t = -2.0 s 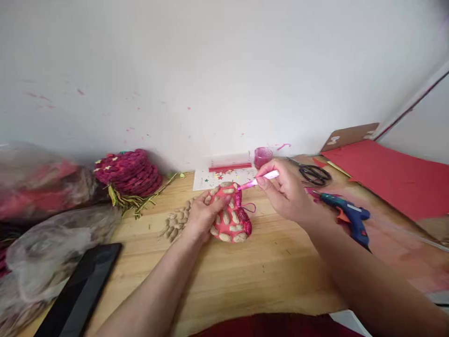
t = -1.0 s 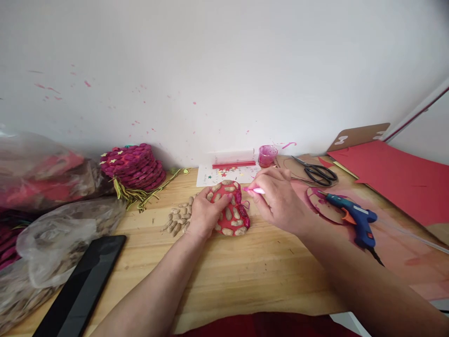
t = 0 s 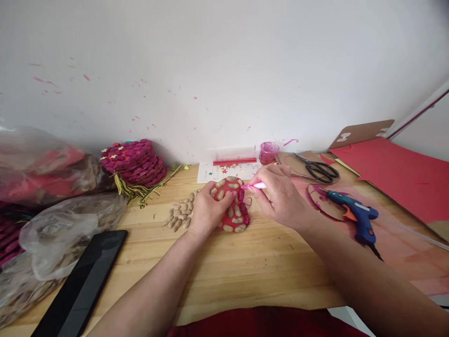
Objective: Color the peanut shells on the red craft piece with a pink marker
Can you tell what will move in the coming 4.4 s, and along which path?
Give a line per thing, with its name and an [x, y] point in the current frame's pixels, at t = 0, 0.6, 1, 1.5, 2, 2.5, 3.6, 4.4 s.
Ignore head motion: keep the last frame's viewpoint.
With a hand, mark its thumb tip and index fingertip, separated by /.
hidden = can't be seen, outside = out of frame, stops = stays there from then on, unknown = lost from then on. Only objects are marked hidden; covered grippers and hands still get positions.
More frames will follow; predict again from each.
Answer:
pink and white marker: [253, 186] [265, 176] [266, 179] [273, 170] [269, 173] [275, 170] [278, 167] [273, 171]
right hand: [253, 186]/[254, 190] [265, 177]/[265, 179] [266, 176]/[267, 178] [271, 169]/[274, 170] [270, 166]/[272, 169] [274, 162]/[277, 165] [278, 159]/[280, 163] [273, 164]/[276, 167]

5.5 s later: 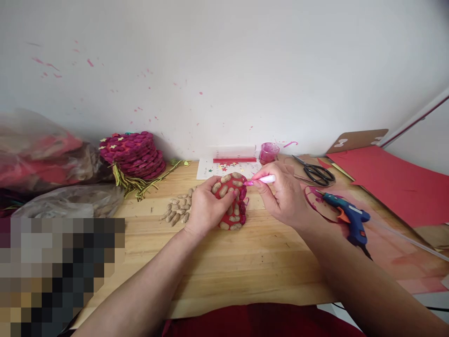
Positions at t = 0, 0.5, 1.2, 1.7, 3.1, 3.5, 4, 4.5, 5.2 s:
red craft piece with peanut shells: [231, 200] [232, 203] [233, 204] [232, 205] [231, 204] [232, 207] stops
pink and white marker: [259, 181] [261, 179] [261, 179] [260, 180] [261, 178] [256, 185] stops
right hand: [257, 180]/[256, 183] [258, 179]/[257, 181] [257, 178]/[258, 179] [259, 179]/[259, 180] [259, 177]/[259, 178] [254, 183]/[254, 186] [247, 189]/[248, 191] stops

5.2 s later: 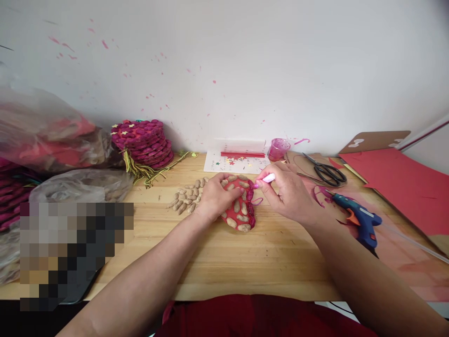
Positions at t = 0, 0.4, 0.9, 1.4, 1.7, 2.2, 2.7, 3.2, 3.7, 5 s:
red craft piece with peanut shells: [238, 202] [237, 201] [238, 203] [239, 202] [241, 200] [243, 190] [243, 186] [246, 184] [247, 183] [246, 180]
pink and white marker: [264, 181] [266, 180] [267, 177] [265, 181] [275, 170] [299, 134] [284, 138] [295, 136] [285, 166] [282, 172]
left hand: [245, 189]/[237, 180] [245, 188]/[237, 180] [245, 190]/[237, 181] [246, 191]/[237, 180] [250, 188]/[240, 180] [251, 180]/[239, 174] [251, 181]/[241, 174] [252, 178]/[247, 178] [251, 183]/[246, 193] [248, 182]/[242, 191]
right hand: [258, 181]/[260, 183] [262, 179]/[264, 182] [263, 177]/[263, 179] [259, 179]/[261, 182] [271, 168]/[272, 168] [298, 132]/[298, 131] [273, 140]/[283, 145] [291, 134]/[293, 138] [287, 160]/[290, 163] [282, 173]/[286, 169]

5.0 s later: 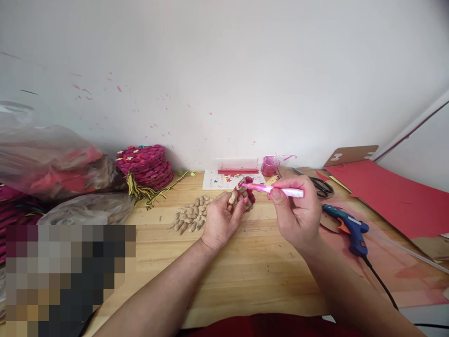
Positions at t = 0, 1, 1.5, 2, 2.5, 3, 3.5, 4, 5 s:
red craft piece with peanut shells: [242, 197] [240, 195] [242, 196] [242, 196] [241, 196] [241, 199] [244, 203] [246, 207] [248, 210]
pink and white marker: [272, 189] [263, 200] [268, 194] [265, 199] [261, 200] [265, 199] [259, 196] [261, 194] [265, 192]
left hand: [244, 199]/[240, 207] [243, 198]/[240, 204] [243, 199]/[241, 205] [242, 199]/[241, 203] [242, 198]/[238, 205] [244, 198]/[237, 209] [247, 199]/[240, 209] [249, 200]/[242, 209] [254, 200]/[246, 208]
right hand: [272, 190]/[275, 187] [261, 201]/[262, 200] [265, 197]/[265, 196] [262, 200]/[263, 200] [259, 201]/[260, 201] [260, 200]/[262, 199] [259, 198]/[261, 197] [262, 195]/[264, 194] [264, 192]/[266, 191]

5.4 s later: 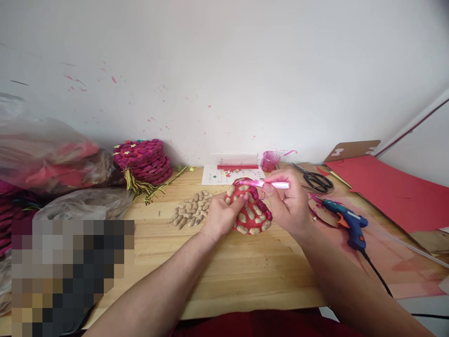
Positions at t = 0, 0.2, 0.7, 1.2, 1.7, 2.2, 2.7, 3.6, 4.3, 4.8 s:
pink and white marker: [265, 184] [268, 179] [262, 186] [267, 183] [263, 190] [266, 188] [264, 190] [259, 197] [258, 199] [256, 200]
left hand: [253, 194]/[247, 202] [252, 194]/[247, 201] [250, 195]/[244, 204] [250, 195]/[245, 201] [248, 196]/[240, 206] stops
right hand: [266, 184]/[267, 182] [269, 180]/[269, 179] [263, 189]/[261, 186] [265, 183]/[268, 182] [261, 190]/[264, 188] [263, 189]/[267, 187] [264, 190]/[266, 189] [256, 197]/[256, 197] [255, 199]/[254, 199] [254, 199]/[255, 203]

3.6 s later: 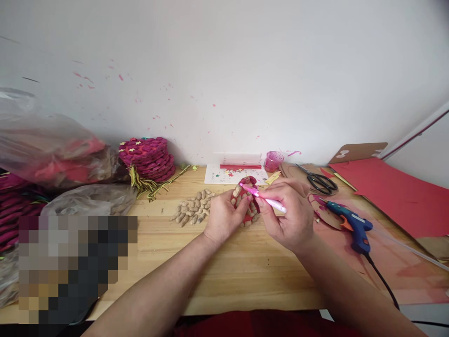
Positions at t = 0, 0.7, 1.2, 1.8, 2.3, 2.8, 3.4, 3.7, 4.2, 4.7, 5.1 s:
pink and white marker: [263, 198] [262, 199] [260, 200] [263, 194] [262, 190] [268, 185] [259, 193] stops
left hand: [249, 196]/[242, 206] [249, 196]/[241, 206] [248, 196]/[240, 206] [252, 194]/[244, 203] [257, 193]/[248, 202] stops
right hand: [260, 197]/[260, 197] [259, 199]/[258, 199] [257, 199]/[259, 203] [260, 194]/[262, 194] [260, 190]/[262, 191] [266, 186]/[267, 185] [257, 193]/[257, 195] [257, 194]/[256, 195] [260, 191]/[261, 191] stops

